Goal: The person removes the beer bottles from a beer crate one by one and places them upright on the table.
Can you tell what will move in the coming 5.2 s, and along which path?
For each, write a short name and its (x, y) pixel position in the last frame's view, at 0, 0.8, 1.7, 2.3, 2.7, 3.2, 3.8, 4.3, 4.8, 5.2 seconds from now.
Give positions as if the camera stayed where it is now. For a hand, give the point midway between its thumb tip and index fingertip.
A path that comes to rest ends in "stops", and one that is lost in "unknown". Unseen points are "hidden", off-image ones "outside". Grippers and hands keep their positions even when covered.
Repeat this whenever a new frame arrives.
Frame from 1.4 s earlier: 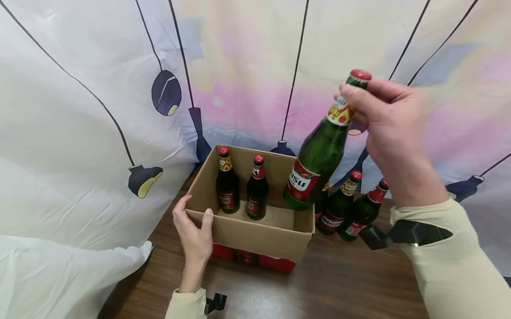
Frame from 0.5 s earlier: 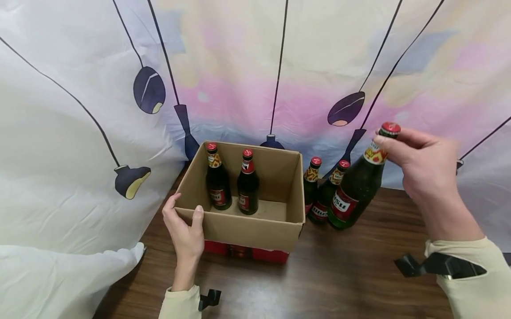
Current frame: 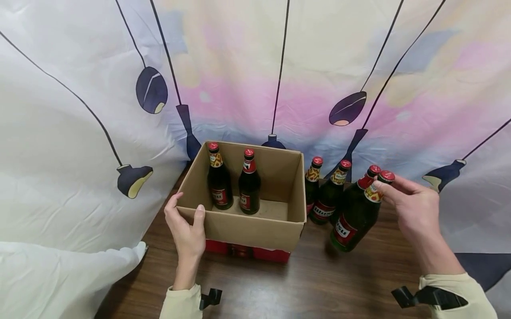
right hand: (374, 177) (376, 193) (375, 194) (381, 188) (376, 152) (296, 151) (256, 149) (246, 155) (242, 159) (239, 161)

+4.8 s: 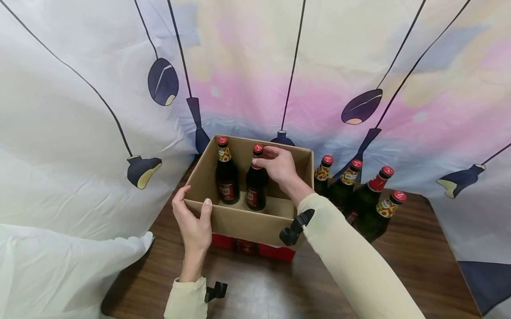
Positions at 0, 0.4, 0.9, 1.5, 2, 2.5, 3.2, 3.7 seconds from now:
green beer bottle with red neck label: (256, 180) (257, 180) (255, 184) (257, 182) (259, 178) (264, 175) (292, 161) (335, 130)
right hand: (251, 155) (247, 157) (246, 161) (250, 154) (250, 144) (257, 136) (293, 106) (351, 55)

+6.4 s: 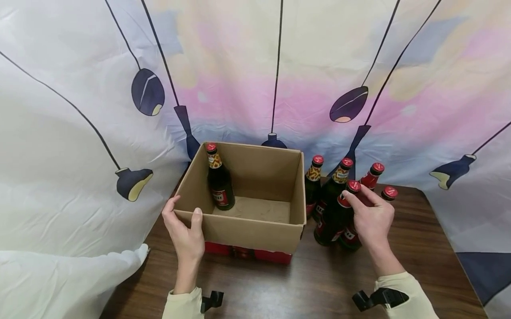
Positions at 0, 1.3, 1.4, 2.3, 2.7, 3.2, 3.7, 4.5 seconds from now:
right hand: (346, 186) (354, 176) (352, 171) (266, 158) (239, 147) (215, 148) (208, 152) (203, 156)

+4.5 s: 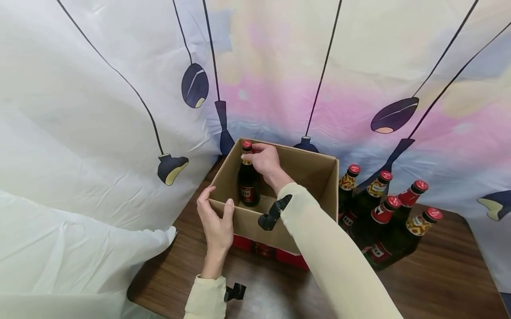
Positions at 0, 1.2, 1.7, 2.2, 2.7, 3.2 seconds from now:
green beer bottle with yellow neck label: (248, 176) (248, 181) (255, 178) (272, 178) (296, 173) (335, 153)
right hand: (239, 152) (235, 153) (242, 146) (263, 139) (296, 120) (339, 87)

